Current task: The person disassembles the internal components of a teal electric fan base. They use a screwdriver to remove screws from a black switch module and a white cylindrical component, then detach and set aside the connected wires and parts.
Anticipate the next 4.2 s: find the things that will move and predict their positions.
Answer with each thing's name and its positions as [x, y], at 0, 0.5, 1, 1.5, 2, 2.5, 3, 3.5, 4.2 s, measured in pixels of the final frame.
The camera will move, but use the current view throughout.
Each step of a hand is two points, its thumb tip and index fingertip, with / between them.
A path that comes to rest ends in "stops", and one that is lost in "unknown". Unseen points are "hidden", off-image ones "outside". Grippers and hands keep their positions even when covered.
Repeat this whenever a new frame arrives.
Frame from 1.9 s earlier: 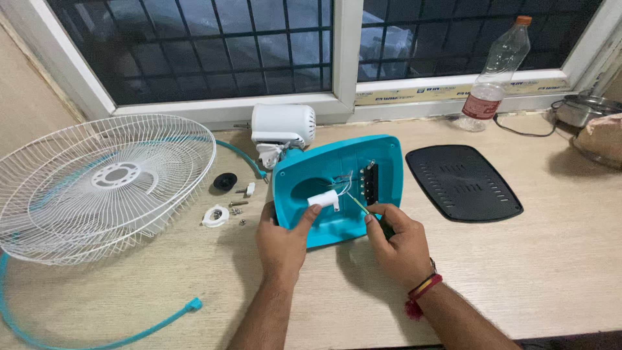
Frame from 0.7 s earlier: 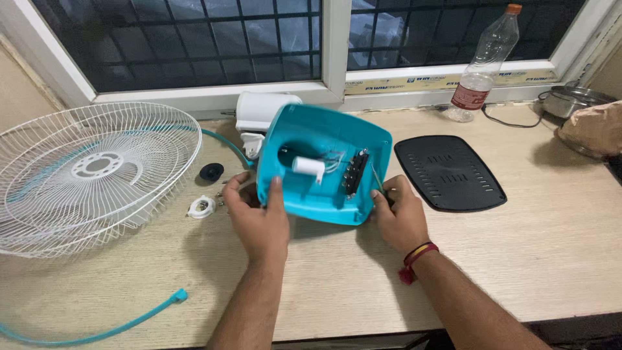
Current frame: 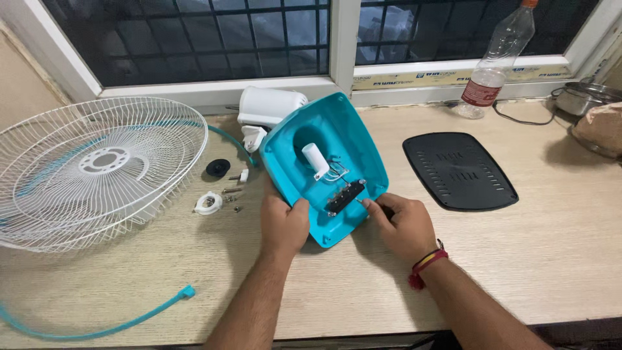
green-handled screwdriver: [379, 207] [385, 222] [362, 231] [362, 230] [360, 231] [362, 225] [355, 206] [352, 211] [347, 220]
left hand: [300, 199]/[286, 162] [319, 210]/[303, 183] [317, 212]/[303, 187] [317, 213]/[301, 188] [317, 212]/[304, 187] [316, 211]/[302, 185] [316, 210]/[300, 185] [319, 210]/[303, 184] [321, 213]/[305, 187]
right hand: [367, 205]/[373, 215] [371, 221]/[373, 221] [349, 230]/[350, 229] [350, 231]/[349, 231] [347, 233]/[347, 232] [351, 221]/[352, 225] [343, 202]/[346, 212] [348, 222]/[341, 232] [334, 225]/[337, 216]

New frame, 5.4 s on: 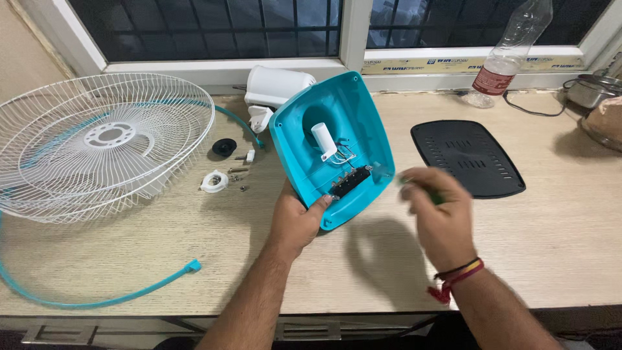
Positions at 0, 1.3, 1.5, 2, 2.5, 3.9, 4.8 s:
right hand: [410, 189]/[401, 180] [333, 204]/[337, 198] stops

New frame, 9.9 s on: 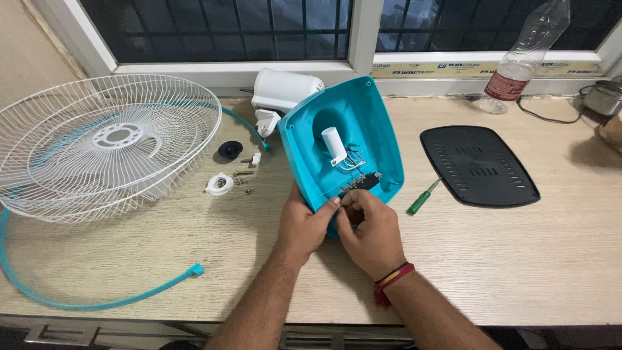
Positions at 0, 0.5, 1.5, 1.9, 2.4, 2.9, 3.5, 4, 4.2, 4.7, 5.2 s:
teal fan base with white motor: [340, 156] [339, 156] [339, 154] [340, 153] [347, 145] stops
green-handled screwdriver: [424, 197] [424, 197] [424, 197] [424, 197] [424, 197] [424, 197] [424, 197] [424, 197] [424, 197] [424, 197] [411, 207]
small metal screw: [341, 200] [342, 202] [340, 200] [340, 198] [375, 195] [309, 216] [239, 189] [234, 189] [233, 190] hidden hidden
small metal screw: [377, 175] [377, 175] [376, 174] [377, 173] [386, 160] stops
left hand: [336, 198]/[322, 174] [336, 198]/[322, 171] [335, 198]/[321, 170] [335, 197]/[319, 171] [356, 195]/[338, 179] [308, 219]/[317, 213] [240, 195]/[239, 191] [236, 190]/[235, 191] [236, 192]/[236, 192] [233, 184]/[232, 181] [281, 195]/[281, 189]
right hand: [338, 211]/[343, 205] [339, 214]/[346, 202] [340, 211]/[345, 201] [338, 210]/[343, 200] [374, 199]/[368, 200] [313, 217]/[309, 236] [293, 189]/[291, 206] [289, 192]/[290, 200] [288, 194]/[290, 199] [296, 200]/[295, 200] [411, 195]/[410, 189]

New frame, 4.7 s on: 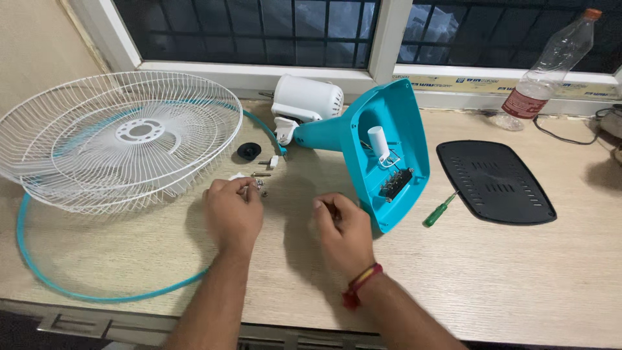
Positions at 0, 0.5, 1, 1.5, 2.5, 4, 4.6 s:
teal fan base with white motor: [375, 151] [375, 151] [376, 153] [372, 155] [363, 158] stops
green-handled screwdriver: [439, 209] [429, 219] [444, 205] [449, 196] [433, 203] [440, 198] [431, 187]
small metal screw: [410, 170] [410, 170] [412, 171] [403, 181] stops
left hand: [253, 186]/[253, 183] [300, 199]/[300, 194] [379, 214]/[364, 188] [356, 199]/[355, 183] [345, 204]/[346, 195] [346, 208]/[351, 200] [346, 207]/[350, 194]
right hand: [317, 205]/[314, 205] [429, 207]/[428, 201] [437, 207]/[444, 197] [442, 192]/[435, 191] [425, 202]/[427, 204] [426, 195]/[427, 195] [427, 184]/[419, 199]

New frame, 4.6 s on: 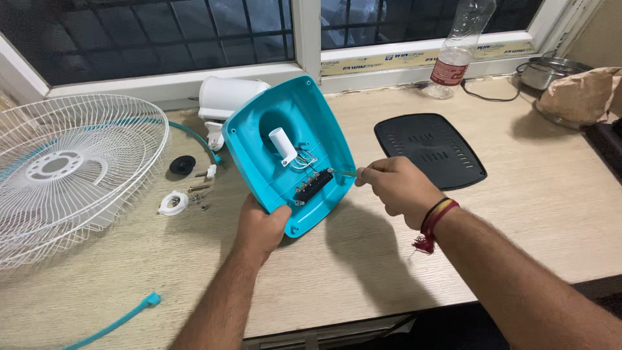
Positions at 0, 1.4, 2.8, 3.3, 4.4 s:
green-handled screwdriver: [358, 176] [353, 170] [376, 169] stops
left hand: [286, 209]/[290, 195] [286, 209]/[293, 198] stops
right hand: [359, 172]/[356, 187] [344, 171]/[355, 159] [341, 178]/[345, 175] [331, 173]/[337, 174] [335, 170]/[340, 176]

